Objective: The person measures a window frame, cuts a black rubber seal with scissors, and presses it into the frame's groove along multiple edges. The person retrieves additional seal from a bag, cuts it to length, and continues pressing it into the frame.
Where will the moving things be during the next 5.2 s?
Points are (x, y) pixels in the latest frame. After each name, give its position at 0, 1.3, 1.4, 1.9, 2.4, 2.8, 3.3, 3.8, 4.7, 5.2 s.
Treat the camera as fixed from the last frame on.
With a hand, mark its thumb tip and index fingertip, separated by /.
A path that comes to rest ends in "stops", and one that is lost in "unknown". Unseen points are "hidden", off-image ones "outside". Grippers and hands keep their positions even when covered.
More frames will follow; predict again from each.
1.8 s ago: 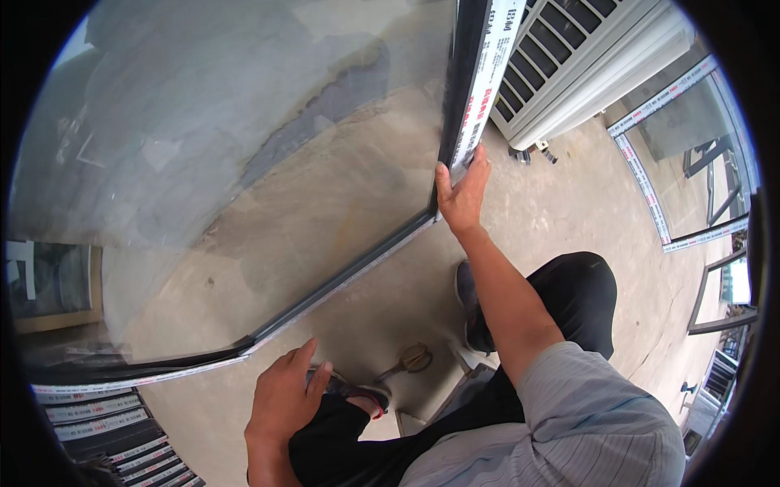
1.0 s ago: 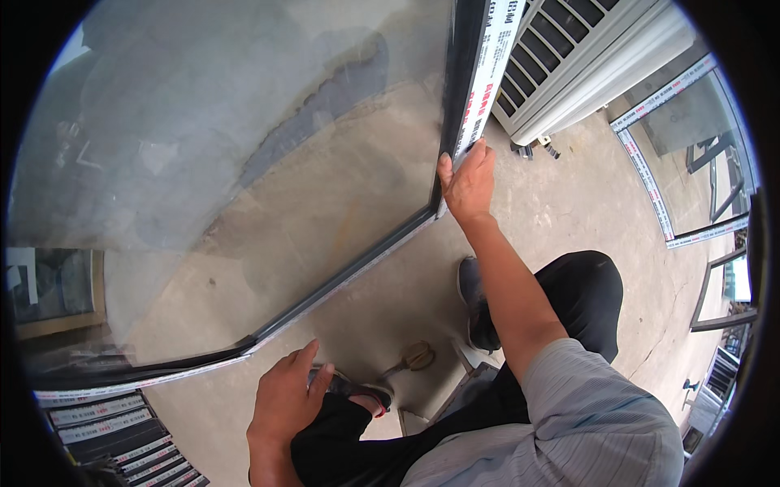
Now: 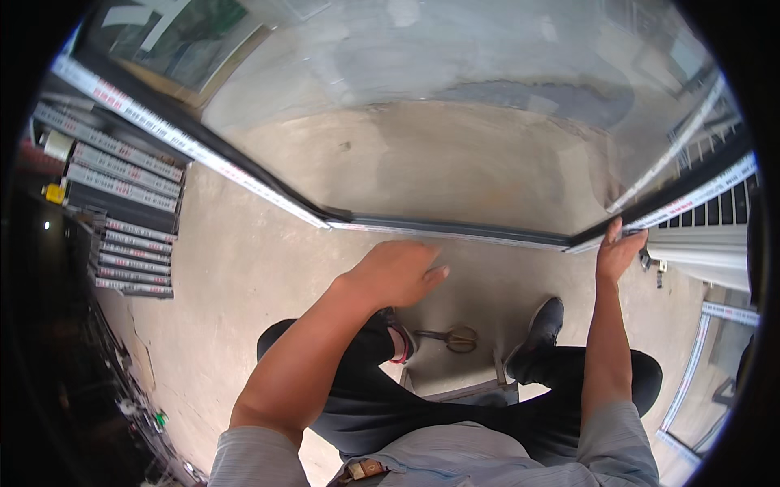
long black rubber seal strip: (201, 131) (201, 131) (201, 131) (201, 131) (201, 131) (250, 166) (261, 170) (258, 174) (264, 163) (279, 161)
left hand: (443, 273)/(426, 262) (362, 206)/(355, 202) (360, 206)/(353, 201) (368, 223)/(355, 218) (363, 217)/(356, 215) (326, 209)/(294, 223) (317, 200)/(303, 199) (329, 215)/(308, 221) (337, 224)/(335, 233) (333, 217)/(330, 223)
right hand: (615, 217)/(644, 222) (656, 211)/(660, 217) (654, 207)/(657, 217) (653, 205)/(658, 218) (656, 207)/(662, 226) (656, 209)/(664, 226) (665, 213)/(667, 230) (656, 203)/(662, 224) (659, 210)/(669, 232) (660, 208)/(668, 227)

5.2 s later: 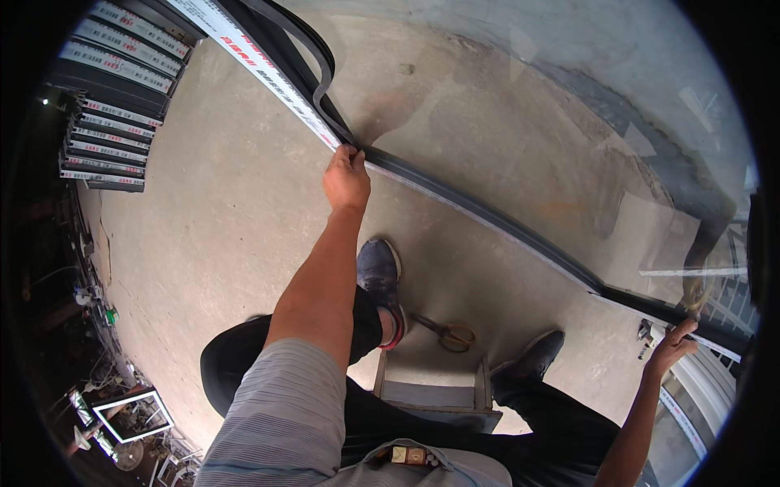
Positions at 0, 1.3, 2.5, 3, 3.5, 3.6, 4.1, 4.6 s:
long black rubber seal strip: (324, 55) (319, 56) (302, 31) (321, 35) (297, 30) (300, 25) (316, 16) outside
left hand: (360, 149)/(353, 155) (351, 153)/(319, 132) outside (161, 1)/outside (171, 7)/outside outside outside (177, 15)/(237, 14)
right hand: (693, 318)/(684, 331) (691, 316)/(687, 326) (398, 176)/(405, 179) (355, 155)/(361, 158) (341, 145)/(352, 149) (338, 133)/(347, 143) (342, 118)/(350, 135) (329, 106)/(332, 129)

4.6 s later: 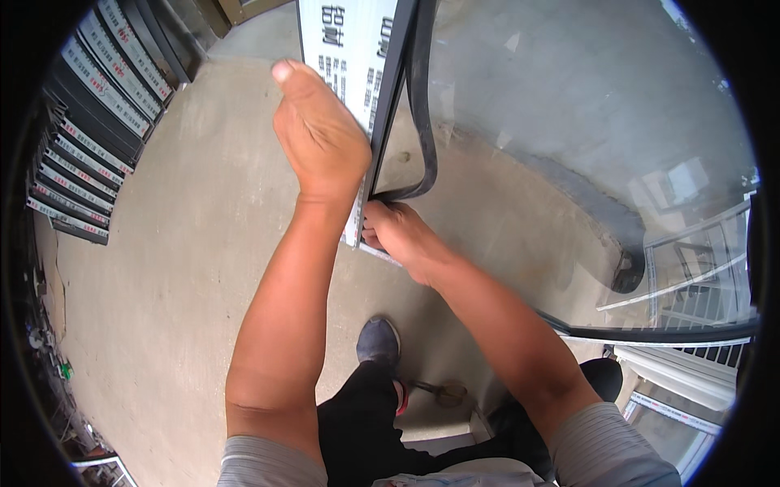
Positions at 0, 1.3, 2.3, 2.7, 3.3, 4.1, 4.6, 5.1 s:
long black rubber seal strip: (420, 116) (438, 82) (429, 59) (427, 49) (435, 36) (445, 36) (433, 17) (399, 112)
left hand: (280, 67)/(330, 93) (299, 64)/(346, 94) (295, 66)/(351, 97) (297, 66)/(355, 96) (302, 67)/(356, 94) (305, 68)/(354, 94) (303, 72)/(346, 98) (302, 70)/(342, 80)
right hand: (371, 204)/(362, 222) (379, 166)/(365, 195) (418, 119)/(403, 161) (410, 106)/(406, 153) (425, 93)/(439, 133) (433, 84)/(446, 131) (428, 107)/(447, 133) (540, 189)/(534, 187)

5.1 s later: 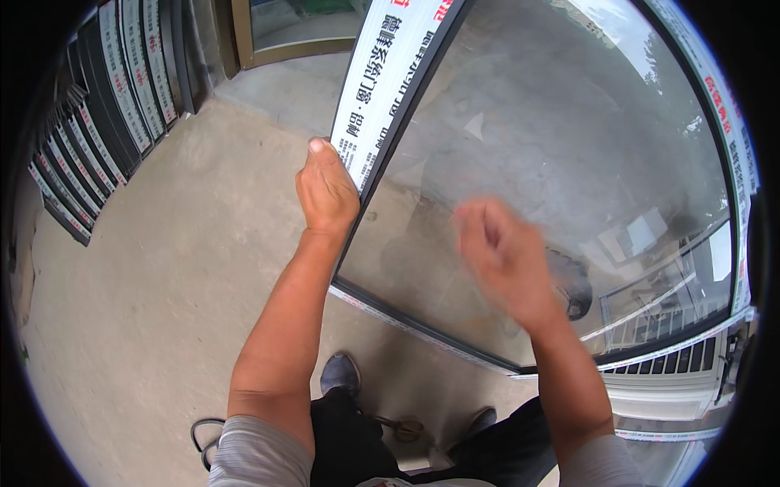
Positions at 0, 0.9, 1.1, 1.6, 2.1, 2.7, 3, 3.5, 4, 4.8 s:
short black rubber seal offcut: (204, 438) (204, 438) (204, 438) (204, 438) (225, 441) (215, 441) (212, 441) (259, 413) (260, 401) outside
metal scissors: (401, 427) (401, 427) (401, 427) (401, 427) (401, 427) (401, 427) (392, 429) (387, 432) (410, 418) (448, 391)
left hand: (323, 139)/(342, 150) (349, 224)/(310, 205) (339, 258)/(309, 240) (284, 392)/(273, 389) (262, 442)/(251, 451) (228, 448)/(231, 452) (232, 458)/(229, 462) (282, 418)/(277, 421) (290, 400)/(283, 405) outside
right hand: (466, 227)/(465, 228) (478, 419)/(476, 420) (478, 422)/(476, 424) (462, 423)/(462, 425) (456, 419)/(456, 419) (426, 421)/(426, 417) (409, 430)/(408, 425) (405, 436)/(402, 427) (424, 421)/(424, 413) (456, 421)/(469, 405)

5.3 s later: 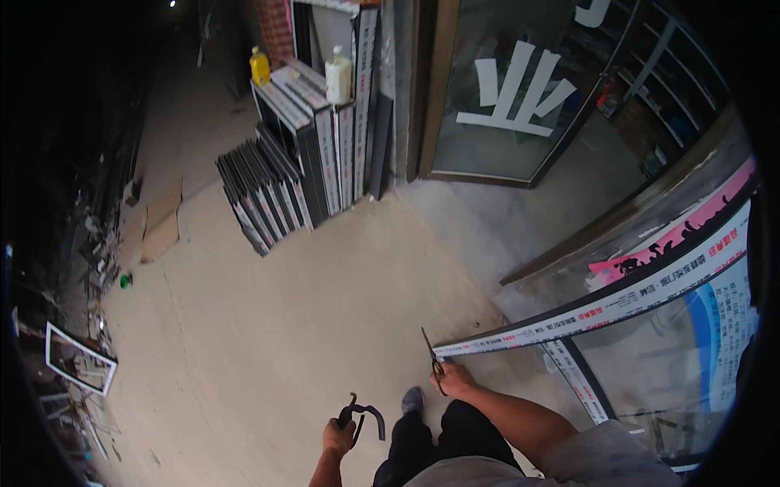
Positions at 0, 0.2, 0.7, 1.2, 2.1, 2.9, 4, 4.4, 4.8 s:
short black rubber seal offcut: (355, 414) (345, 372) (419, 198) (533, 93) (561, 98) (611, 75) (579, 66) (576, 77) (574, 80)
metal scissors: (434, 362) (438, 332) (481, 251) (541, 232) (626, 175) (609, 92) (594, 73) (588, 72) (583, 71)
left hand: (354, 422)/(346, 428) (353, 387)/(339, 389) (406, 222)/(389, 220) (517, 103)/(507, 98) (552, 94)/(544, 88) (610, 91)/(604, 90) (544, 80)/(541, 84) (534, 73)/(531, 74) (542, 103)/(535, 101)
right hand: (437, 375)/(444, 378) (434, 348)/(438, 352) (473, 256)/(472, 263) (529, 231)/(526, 238) (621, 172)/(620, 173) (607, 87)/(606, 93) (595, 80)/(597, 80) (590, 80)/(591, 80) (587, 79)/(588, 78)

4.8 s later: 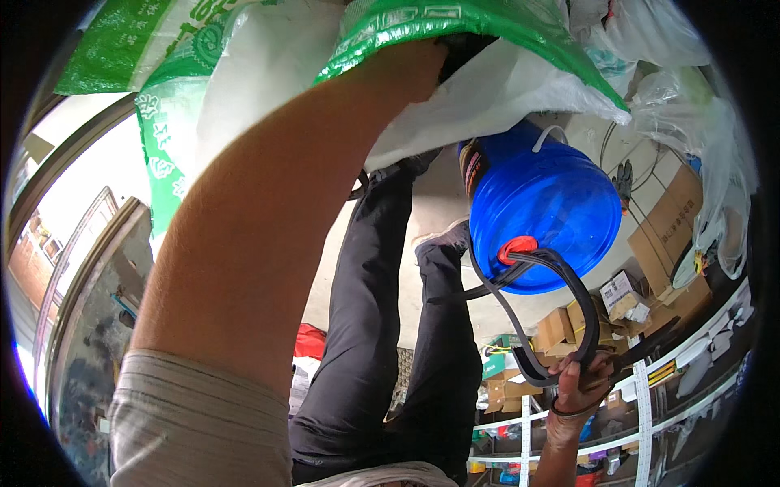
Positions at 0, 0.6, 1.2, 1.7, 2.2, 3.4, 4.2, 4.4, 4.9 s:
short black rubber seal offcut: (561, 286) (564, 290) (569, 284) (570, 304) (566, 350) outside outside (429, 395) (431, 321)
metal scissors: (619, 360) (626, 355) (628, 344) (630, 361) (633, 390) outside outside (547, 403) (529, 331)
bundle of black rubber seals: (463, 51) (461, 29) (464, 34) (461, 31) (455, 127) hidden outside (162, 448) (191, 392)
green and white woven sack: (475, 67) (463, 63) (493, 67) (471, 64) (447, 112) stops
left hand: (417, 78)/(433, 50) (418, 75)/(421, 63) (429, 78)/(428, 68) (412, 100)/(417, 95) (462, 318)/(416, 290) unknown
right hand: (571, 364)/(586, 360) (574, 361)/(585, 358) (577, 350)/(589, 347) (577, 369)/(586, 368) (579, 402)/(595, 396) outside outside (471, 421)/(518, 406) (466, 353)/(510, 342)

